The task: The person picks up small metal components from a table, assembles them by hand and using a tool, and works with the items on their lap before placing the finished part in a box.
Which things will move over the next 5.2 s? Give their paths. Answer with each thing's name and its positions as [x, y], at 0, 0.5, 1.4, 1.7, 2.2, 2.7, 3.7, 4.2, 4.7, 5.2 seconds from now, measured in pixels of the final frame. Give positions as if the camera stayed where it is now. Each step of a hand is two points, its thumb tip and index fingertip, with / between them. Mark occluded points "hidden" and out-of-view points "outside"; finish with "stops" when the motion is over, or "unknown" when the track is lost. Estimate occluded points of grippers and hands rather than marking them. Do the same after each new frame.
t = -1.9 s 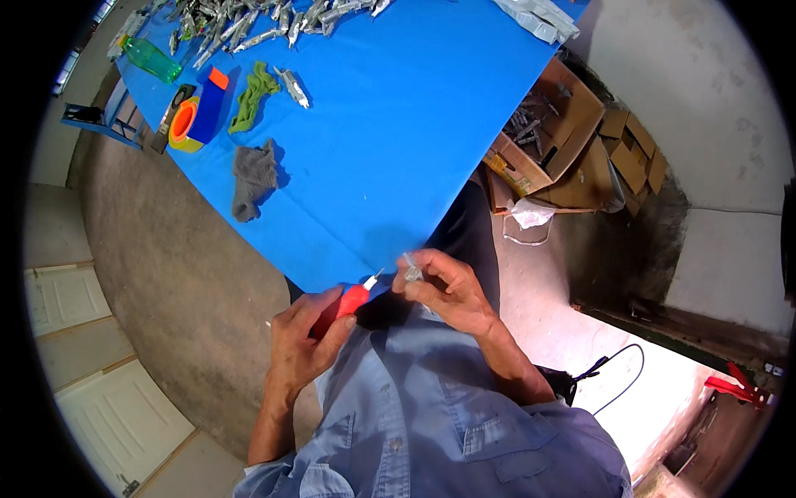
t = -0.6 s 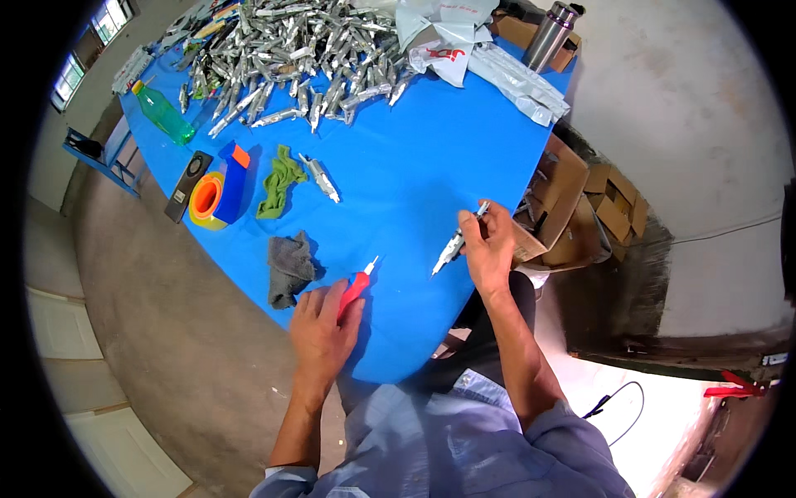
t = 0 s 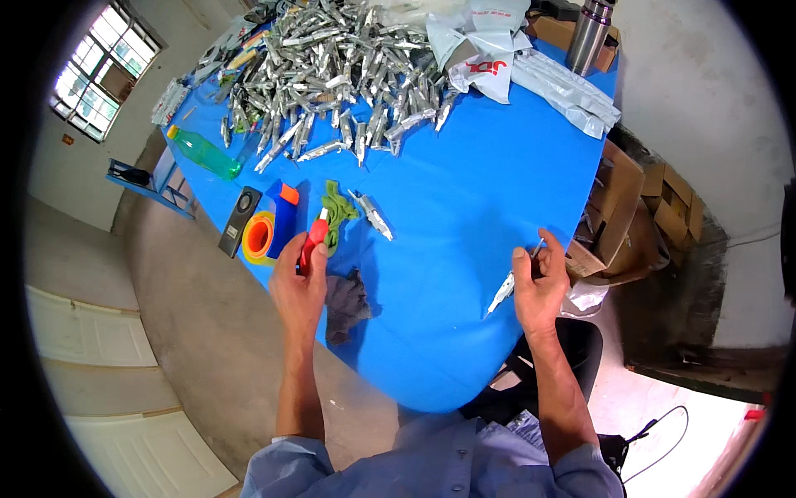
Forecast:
red and blue handled tool: [315, 238] [310, 261] [306, 270] stops
slim silver metal part: [512, 279] [504, 278] [500, 267] [502, 266] [493, 265] [489, 290] [467, 305] [464, 301] [456, 330] [458, 337]
dark gray cloth: [346, 304] [346, 304] [346, 304] [346, 304] [346, 304] [346, 304] [346, 304] [360, 286] [359, 306] [501, 374]
left hand: [322, 247]/[308, 239] [324, 281]/[307, 268] [323, 294]/[317, 284] [319, 292]/[314, 281] [321, 287]/[315, 278] [322, 285]/[317, 275] [353, 272]/[350, 265] [353, 280]/[349, 272] [347, 302]/[342, 285] [483, 374]/[485, 362]
right hand: [518, 254]/[538, 233] [512, 250]/[531, 236] [496, 257]/[508, 240] [498, 251]/[515, 237] [495, 245]/[511, 243] [499, 282]/[511, 276] [472, 309]/[476, 293] [481, 310]/[489, 306] [469, 352]/[467, 346] [487, 370]/[483, 365]

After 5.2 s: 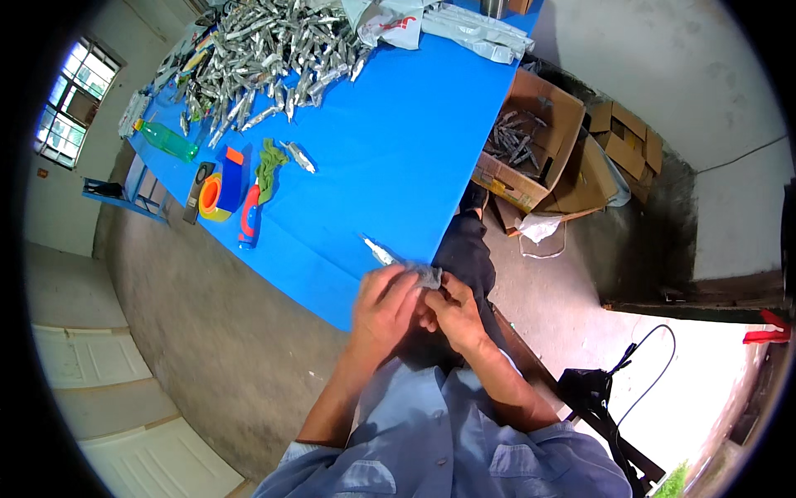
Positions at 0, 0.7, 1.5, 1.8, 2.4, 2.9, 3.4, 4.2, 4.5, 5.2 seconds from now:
dark gray cloth: [420, 276] [411, 264] [386, 252] [422, 260] [371, 250] [398, 247] [407, 263] [377, 257] [419, 273] [373, 256]
left hand: [415, 290]/[412, 275] [397, 278]/[389, 266] [380, 257]/[372, 252] [414, 273]/[406, 266] [367, 249]/[359, 245] [387, 252]/[380, 250] [389, 268]/[382, 263] [365, 260]/[357, 255] [403, 281]/[397, 275] [361, 256]/[354, 251]

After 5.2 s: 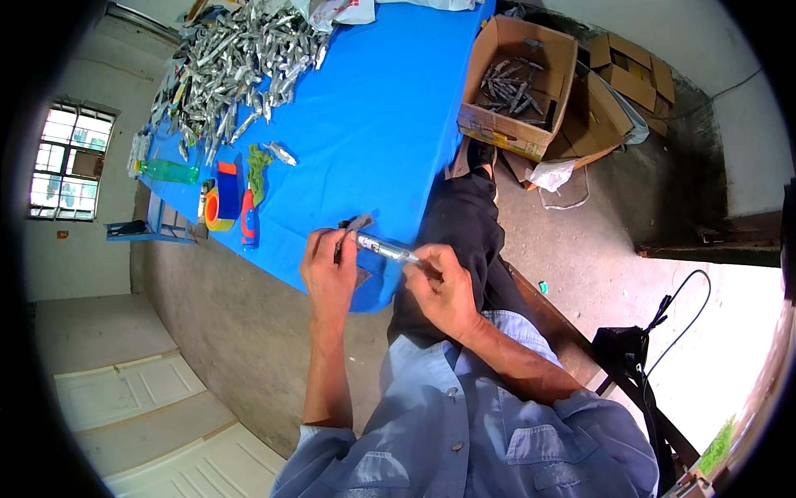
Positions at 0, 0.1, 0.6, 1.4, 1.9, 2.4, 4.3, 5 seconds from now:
slim silver metal part: [381, 247] [381, 248] [369, 246] [370, 246] [375, 254] [364, 250] [391, 258] [362, 257]
dark gray cloth: [351, 234] [351, 234] [403, 248] [395, 247] [360, 235] [400, 250] [389, 244] [328, 232]
left hand: [350, 236]/[344, 233] [350, 237]/[343, 234] [395, 262]/[387, 255] [388, 258]/[380, 253] [354, 241]/[348, 238] [392, 260]/[386, 254] [381, 251]/[375, 249] [323, 238]/[321, 236]
right hand: [411, 271]/[419, 252] [413, 269]/[419, 253] [413, 266]/[418, 261] [411, 269]/[415, 264] [409, 269]/[409, 265] [409, 275]/[410, 270] [397, 262]/[399, 264] [390, 261]/[391, 261]

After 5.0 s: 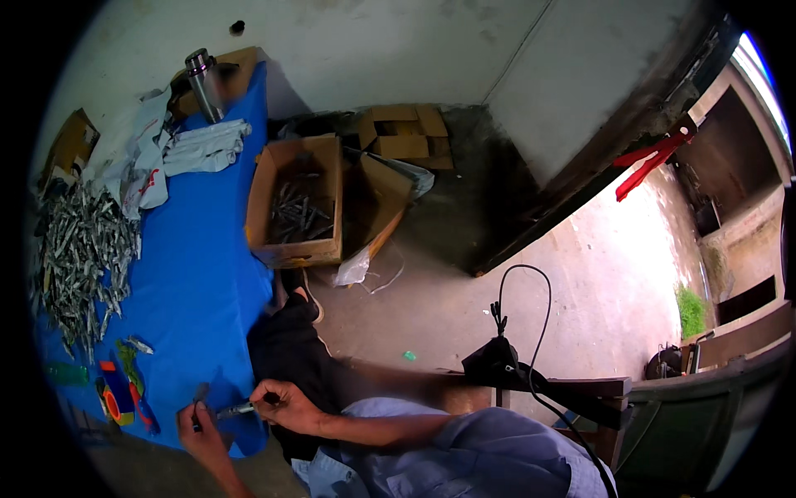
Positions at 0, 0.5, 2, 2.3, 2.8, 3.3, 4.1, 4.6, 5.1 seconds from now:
dark gray cloth: [200, 401] [229, 400] [231, 403] [250, 401] [209, 411] [251, 399] [256, 399] [211, 407] [253, 401]
left hand: [199, 406]/[197, 405] [228, 409]/[223, 409] [233, 414]/[227, 413] [250, 410]/[243, 409] [210, 417]/[205, 417] [249, 410]/[242, 410] [256, 411]/[248, 410] [209, 412]/[204, 412] [255, 412]/[247, 410]
right hand: [254, 406]/[254, 405] [262, 413]/[257, 409] [270, 418]/[267, 413] stops

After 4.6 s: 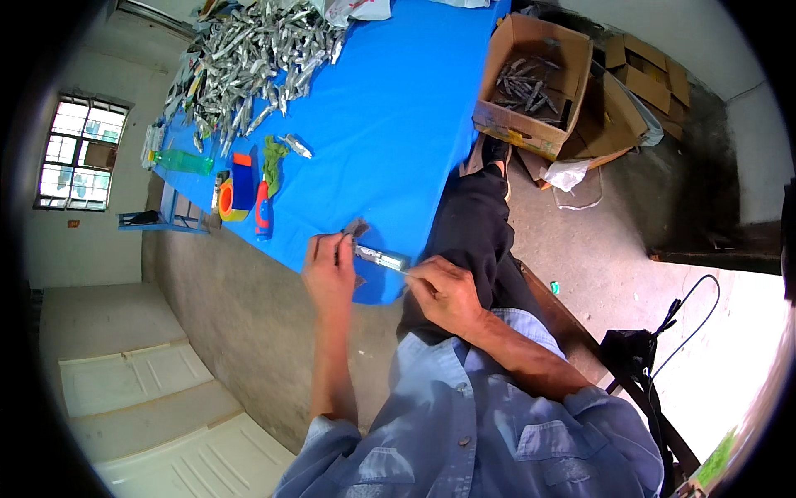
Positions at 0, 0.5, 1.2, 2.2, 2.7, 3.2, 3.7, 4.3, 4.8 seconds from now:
slim silver metal part: [378, 256] [368, 253] [381, 256] [388, 252] [388, 247] [378, 243] [381, 241] [397, 256] [390, 253]
dark gray cloth: [353, 235] [411, 250] [349, 238] [365, 239] [388, 233] [410, 239] [421, 240] [364, 244] [381, 235]
left hand: [348, 239]/[341, 237] [404, 262]/[397, 257] [351, 245]/[343, 242] [365, 241]/[359, 240] [387, 246]/[380, 241] [404, 252]/[396, 246] [415, 255]/[410, 250] [367, 247]/[358, 244] [380, 241]/[371, 238]
right hand: [414, 278]/[414, 274] [418, 279]/[419, 276] [416, 275]/[419, 271] [421, 262]/[419, 268] [420, 259]/[419, 272] [424, 253]/[424, 270] [429, 250]/[429, 268] [431, 258]/[433, 273] [411, 266]/[413, 256]

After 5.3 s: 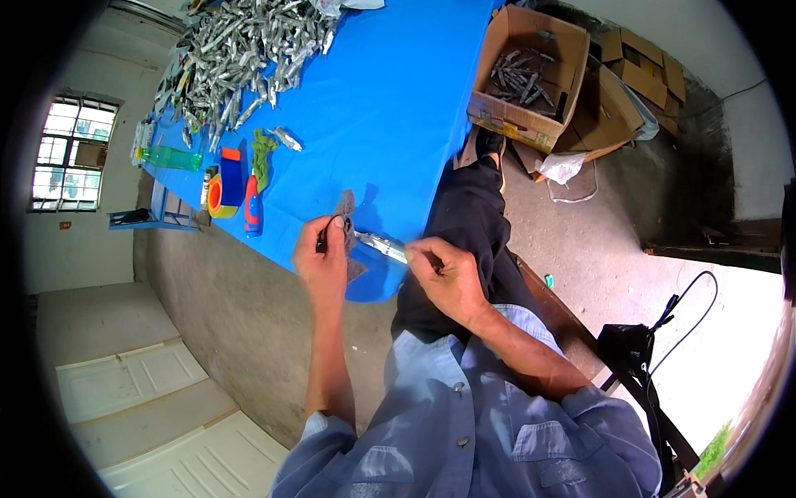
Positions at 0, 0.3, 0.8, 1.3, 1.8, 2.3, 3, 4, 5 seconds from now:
slim silver metal part: [382, 245] [391, 248] [382, 245] [386, 245] [395, 241] [421, 214] [440, 210] [455, 203] [401, 229]
dark gray cloth: [342, 224] [386, 229] [343, 226] [361, 224] [344, 231] [344, 177] [356, 214] [339, 314] [410, 252]
left hand: [340, 221]/[336, 221] [380, 235]/[372, 232] [341, 224]/[336, 224] [356, 224]/[350, 223] [333, 227]/[330, 227] [341, 185]/[335, 176] [335, 218]/[338, 205] [332, 323]/[341, 315] [397, 269]/[392, 258]
right hand: [410, 255]/[410, 250] [412, 256]/[411, 251] [412, 254]/[411, 250] [413, 256]/[413, 252] [426, 242]/[424, 260] [462, 223]/[452, 240] [480, 222]/[470, 239] [494, 218]/[484, 230] [438, 244]/[429, 245]

